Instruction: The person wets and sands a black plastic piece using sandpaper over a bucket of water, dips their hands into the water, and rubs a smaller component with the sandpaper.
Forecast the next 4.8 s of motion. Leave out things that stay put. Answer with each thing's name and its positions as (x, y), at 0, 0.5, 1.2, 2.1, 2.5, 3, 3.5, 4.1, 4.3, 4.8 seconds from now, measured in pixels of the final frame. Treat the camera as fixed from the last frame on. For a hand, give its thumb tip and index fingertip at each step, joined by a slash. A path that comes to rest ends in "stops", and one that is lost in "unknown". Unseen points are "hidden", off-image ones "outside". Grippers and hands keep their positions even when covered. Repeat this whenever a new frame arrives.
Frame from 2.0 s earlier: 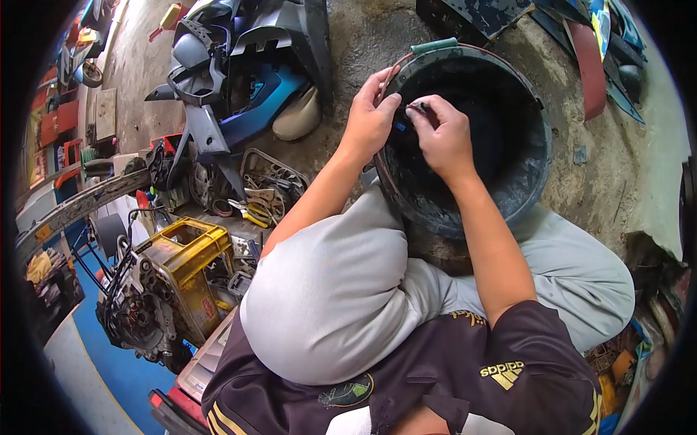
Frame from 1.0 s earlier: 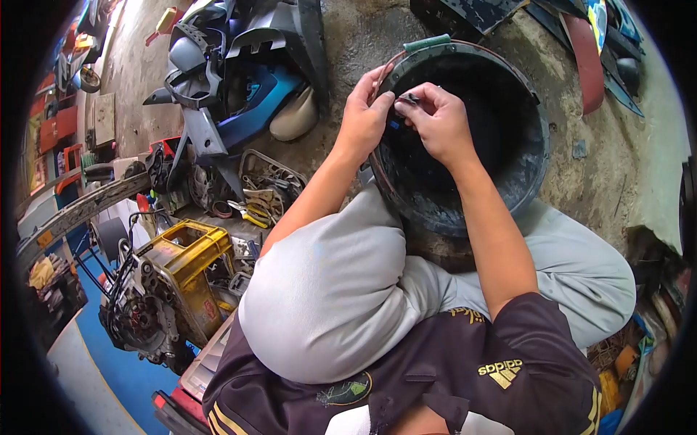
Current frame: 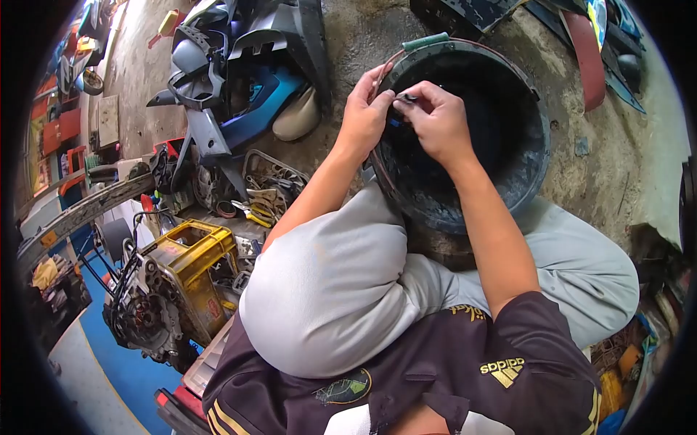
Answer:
black plastic piece with blue tab: (406, 147) (406, 146) (404, 147) (404, 147) (405, 147) (406, 148) (407, 147) (414, 136) stops
small folded gray sandpaper: (406, 99) (411, 99) (408, 104) (413, 100) (401, 98) (403, 97) (402, 99) (429, 95) (432, 95) (427, 101)
right hand: (399, 101)/(402, 101) (407, 102)/(409, 101) (405, 101)/(406, 101) (409, 101)/(410, 99) (396, 100)/(401, 96) (399, 99)/(402, 98) (398, 100)/(402, 96) (422, 97)/(425, 93) (426, 97)/(428, 93) (423, 101)/(427, 99)

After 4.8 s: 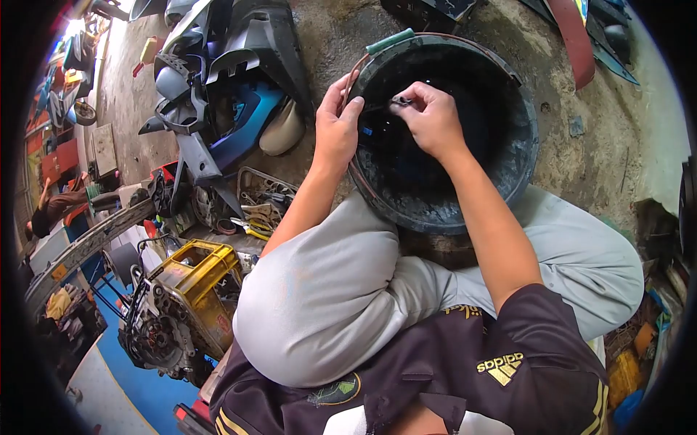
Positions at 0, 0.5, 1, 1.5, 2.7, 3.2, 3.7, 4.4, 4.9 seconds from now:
black plastic piece with blue tab: (391, 139) (391, 138) (397, 138) (397, 147) (430, 192) (416, 173) (474, 185) (459, 159) (445, 159)
small folded gray sandpaper: (401, 102) (403, 99) (455, 65) (568, 175) (535, 176) (525, 168) (550, 164) (501, 123) (462, 141)
left hand: (360, 99)/(355, 72) (360, 96)/(356, 72) (350, 102)/(330, 78) (355, 137)/(349, 106) (368, 186)/(385, 179) (379, 173)/(347, 126) (406, 218)/(414, 148) (436, 162)/(433, 142) (435, 167)/(428, 143)
right hand: (397, 103)/(401, 101) (405, 98)/(407, 95) (451, 73)/(454, 63) (580, 189)/(570, 168) (549, 182)/(543, 171) (540, 176)/(527, 162) (563, 173)/(555, 163) (497, 128)/(498, 125) (461, 138)/(457, 139)

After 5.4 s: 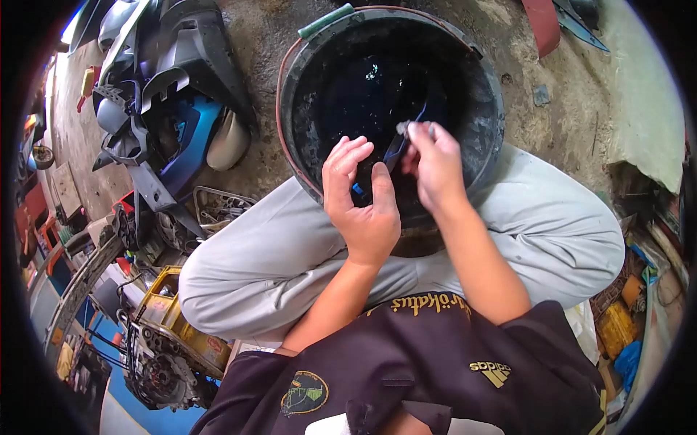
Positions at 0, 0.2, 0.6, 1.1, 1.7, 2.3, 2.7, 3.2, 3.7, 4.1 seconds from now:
black plastic piece with blue tab: (390, 157) (390, 157) (393, 146) (395, 144) (391, 141) (382, 140) (389, 137) (390, 139) (389, 139) (397, 138)
small folded gray sandpaper: (406, 128) (399, 141) (410, 117) (413, 112) (413, 109) (392, 122) (406, 107) (402, 118) (401, 119) (409, 112)
left hand: (379, 168)/(370, 147) (378, 166)/(367, 146) (388, 153)/(358, 132) (385, 150)/(365, 131) (379, 145)/(355, 124) (363, 136)/(339, 119) (372, 137)/(344, 117) (374, 139)/(347, 120) (368, 136)/(341, 119) (375, 138)/(350, 121)
right hand: (412, 122)/(405, 132) (407, 131)/(401, 143) (414, 111)/(407, 119) (416, 102)/(412, 114) (414, 104)/(408, 116) (395, 120)/(386, 130) (410, 99)/(400, 107) (410, 114)/(402, 124) (409, 113)/(400, 125) (417, 107)/(416, 120)

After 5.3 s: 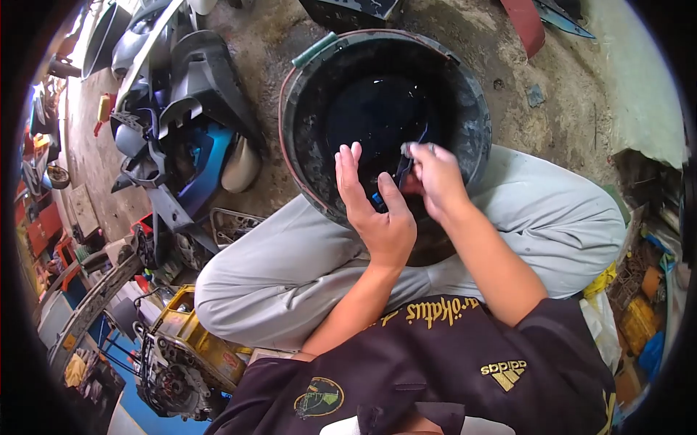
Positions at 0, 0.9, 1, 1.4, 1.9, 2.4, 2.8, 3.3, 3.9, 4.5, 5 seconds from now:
black plastic piece with blue tab: (401, 170) (380, 174) (381, 174) (376, 170) (379, 169) (379, 168) (372, 168) (374, 166) (376, 170) (374, 171) (385, 172)
small folded gray sandpaper: (409, 149) (418, 146) (423, 140) (395, 155) (393, 155) (403, 149) (388, 160) (395, 156) (388, 159) (385, 162) (400, 159)
left hand: (384, 177)/(344, 146) (362, 164)/(332, 148) (360, 162)/(333, 147) (355, 156)/(321, 139) (360, 159)/(317, 137) (355, 157)/(314, 135) (352, 155)/(312, 134) (348, 152)/(308, 131) (353, 150)/(312, 130) (358, 151)/(318, 127) (369, 152)/(326, 128)
right hand: (415, 143)/(406, 151) (411, 147)/(417, 152) (418, 142)/(421, 142) (408, 160)/(403, 152) (407, 161)/(401, 156) (413, 153)/(407, 147) (405, 164)/(395, 155) (411, 156)/(398, 149) (401, 166)/(391, 161) (399, 166)/(386, 161) (411, 158)/(402, 155)

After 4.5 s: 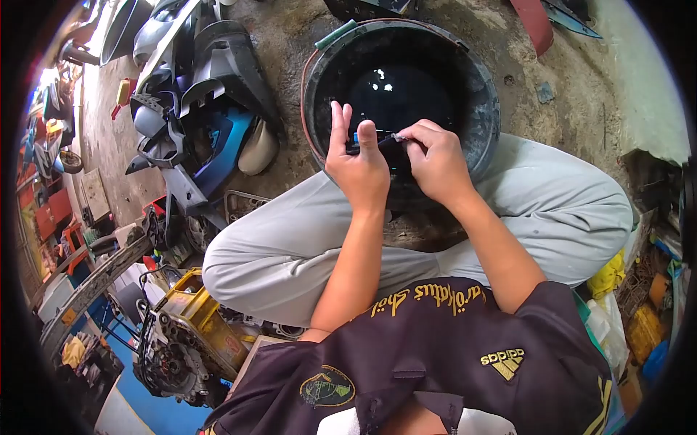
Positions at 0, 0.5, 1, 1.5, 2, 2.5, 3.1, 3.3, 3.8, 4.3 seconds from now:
black plastic piece with blue tab: (389, 141) (399, 143) (400, 144) (398, 144) (395, 144) (401, 142) (398, 144) (400, 143) (402, 143) (407, 140)
small folded gray sandpaper: (400, 137) (414, 137) (417, 138) (404, 138) (404, 138) (416, 137) (408, 141) (411, 142) (419, 143) (436, 128)
left hand: (375, 118)/(338, 102) (385, 121)/(345, 104) (385, 122)/(346, 103) (385, 124)/(347, 105) (377, 124)/(343, 101) (379, 124)/(345, 101) (378, 125)/(342, 100) (377, 123)/(344, 102) (378, 124)/(342, 101) (377, 133)/(343, 111)
right hand: (412, 141)/(401, 136) (424, 137)/(415, 134) (428, 140)/(421, 138) (418, 142)/(409, 140) (416, 143)/(407, 140) (426, 143)/(418, 138) (422, 147)/(413, 145) (423, 145)/(414, 143) (426, 148)/(419, 144) (444, 131)/(441, 126)

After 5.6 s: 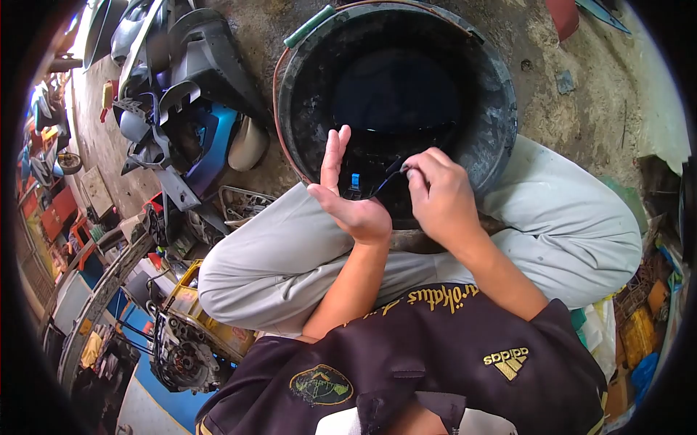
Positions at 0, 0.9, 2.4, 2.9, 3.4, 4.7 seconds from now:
black plastic piece with blue tab: (388, 170) (376, 191) (387, 192) (385, 190) stops
small folded gray sandpaper: (406, 169) (389, 202) (387, 212) (385, 215) (389, 205) (385, 210)
left hand: (309, 183)/(331, 128) (291, 217)/(282, 167) (305, 182)/(297, 152) unknown
right hand: (414, 170)/(410, 166) (400, 211)/(392, 198) (399, 219)/(389, 212) (400, 215)/(392, 210) (403, 208)/(394, 204) (400, 214)/(390, 210)

